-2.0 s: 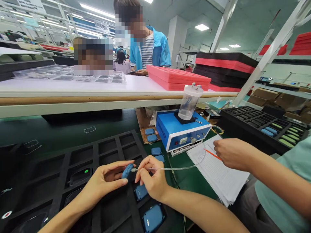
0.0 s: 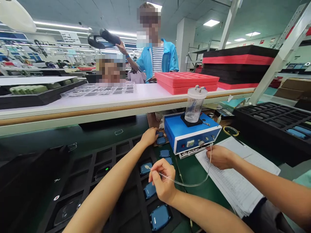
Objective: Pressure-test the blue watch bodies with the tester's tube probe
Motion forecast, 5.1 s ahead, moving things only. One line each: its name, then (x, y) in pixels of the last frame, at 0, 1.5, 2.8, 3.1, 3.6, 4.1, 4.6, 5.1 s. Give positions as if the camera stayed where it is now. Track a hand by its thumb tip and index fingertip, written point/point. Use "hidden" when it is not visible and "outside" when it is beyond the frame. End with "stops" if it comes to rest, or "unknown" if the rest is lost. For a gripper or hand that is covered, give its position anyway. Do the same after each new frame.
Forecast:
clear tube probe: (194, 185) (196, 179) (199, 179) (198, 178) (199, 178) (196, 178) (196, 177) (190, 184)
blue watch body: (160, 134) (133, 166) (136, 165) (138, 165) (137, 166) (139, 165) (140, 166) (135, 163)
left hand: (160, 134)/(159, 132) (141, 167)/(146, 156) (144, 171)/(149, 158) (144, 172)/(149, 159) (144, 172)/(150, 159) (144, 171)/(149, 159) (144, 172)/(150, 160) (138, 159)/(146, 156)
right hand: (152, 172)/(152, 173) (153, 167)/(153, 170) (156, 168)/(155, 170) (155, 169)/(154, 170) (156, 168)/(155, 170) (155, 168)/(155, 170) (155, 168)/(155, 170) (149, 177)/(149, 165)

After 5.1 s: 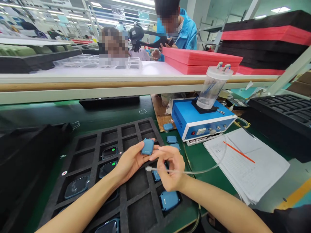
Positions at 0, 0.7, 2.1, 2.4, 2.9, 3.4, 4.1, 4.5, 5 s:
clear tube probe: (202, 172) (210, 184) stops
blue watch body: hidden hidden (151, 154) (152, 154) (137, 149) (143, 146) (143, 147) (147, 149) (138, 140)
blue watch body: (148, 147) (146, 151) (132, 151) (133, 152) hidden hidden hidden hidden hidden
left hand: (147, 143)/(155, 140) (148, 147)/(153, 145) (133, 153)/(134, 151) (133, 155)/(136, 148) (142, 150)/(142, 146) (145, 147)/(146, 144) (145, 149)/(144, 148) (149, 152)/(145, 151) (142, 144)/(139, 143)
right hand: (160, 161)/(161, 149) (153, 151)/(150, 154) (156, 152)/(152, 147) (155, 156)/(152, 150) (143, 153)/(141, 147) (150, 147)/(149, 144) (149, 149)/(149, 153) (152, 150)/(154, 155) (162, 142)/(161, 143)

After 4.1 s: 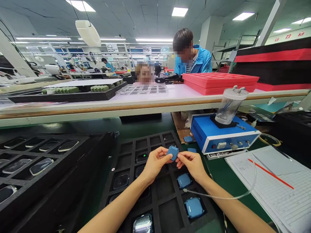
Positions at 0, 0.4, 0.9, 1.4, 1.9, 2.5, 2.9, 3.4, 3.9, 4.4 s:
blue watch body: (173, 153) (175, 155) (168, 147) (176, 158) stops
blue watch body: hidden hidden hidden hidden (163, 167) (163, 162) (168, 156) (171, 159) stops
small pale sealing tab: hidden hidden (184, 150) (186, 149) (186, 149) (186, 149) (180, 155) (177, 160) stops
left hand: (174, 155)/(172, 154) (176, 158)/(172, 157) (170, 151)/(167, 150) (178, 162)/(178, 154) (160, 163)/(161, 159) (163, 165)/(166, 159) (170, 153)/(172, 152) (172, 156)/(173, 156) stops
right hand: (177, 155)/(176, 159) (179, 157)/(180, 161) (186, 151)/(184, 153) (188, 149)/(186, 151) (186, 149)/(184, 151) (187, 150)/(184, 151) (182, 156)/(183, 159) (179, 161)/(181, 165) (178, 162)/(180, 166) (177, 162)/(179, 166)

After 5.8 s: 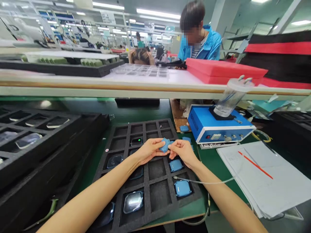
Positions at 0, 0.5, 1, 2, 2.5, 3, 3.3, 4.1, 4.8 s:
clear tube probe: (226, 181) (234, 189) (246, 200) (218, 167) stops
blue watch body: (165, 145) (161, 146) (161, 140) (169, 147) (170, 148) (170, 149) stops
left hand: (168, 146)/(168, 147) (161, 141)/(166, 141) (159, 138)/(165, 137) (169, 152)/(174, 143) (170, 152)/(174, 144) stops

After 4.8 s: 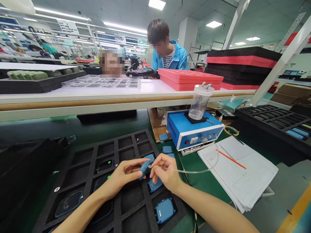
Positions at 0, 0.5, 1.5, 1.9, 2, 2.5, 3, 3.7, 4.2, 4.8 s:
clear tube probe: (198, 172) (199, 172) (206, 188) stops
blue watch body: (150, 157) (150, 157) (150, 157) (150, 157) (150, 157) (150, 157) (152, 159) (149, 152) (154, 152) (152, 154)
blue watch body: (144, 168) (144, 169) (141, 166) (146, 169) (147, 167) (129, 158) (126, 159) stops
small pale sealing tab: hidden hidden hidden hidden hidden (161, 152) (155, 157) stops
left hand: (144, 172)/(150, 161) (144, 174)/(151, 161) (142, 165)/(147, 160) (147, 174)/(151, 166) (145, 170)/(149, 162) (128, 154)/(128, 155) (148, 165)/(150, 160) (150, 155)/(148, 150) (156, 157)/(154, 148) (156, 159)/(156, 151)
right hand: (153, 169)/(154, 167) (152, 168)/(154, 168) (147, 166)/(149, 175) (154, 169)/(150, 173) (157, 165)/(154, 168) (163, 153)/(162, 157) (158, 158)/(156, 161) stops

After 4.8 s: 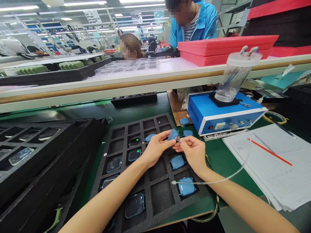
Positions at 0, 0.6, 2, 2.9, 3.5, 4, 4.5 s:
blue watch body: (173, 135) (172, 136) (169, 139) (172, 145) (168, 144) stops
blue watch body: (150, 137) (150, 137) (150, 137) (150, 137) (152, 138) (148, 130) (158, 133)
left hand: (177, 141)/(177, 133) (178, 144)/(175, 135) (171, 140)/(171, 145) (172, 142)/(175, 139) (153, 136)/(151, 135) (149, 128)/(152, 129) (158, 134)/(160, 132)
right hand: (179, 140)/(179, 143) (177, 141)/(178, 144) (173, 141)/(175, 145) (178, 143)/(180, 154) (163, 124)/(162, 126) (155, 123)/(155, 121) (172, 122)/(170, 121)

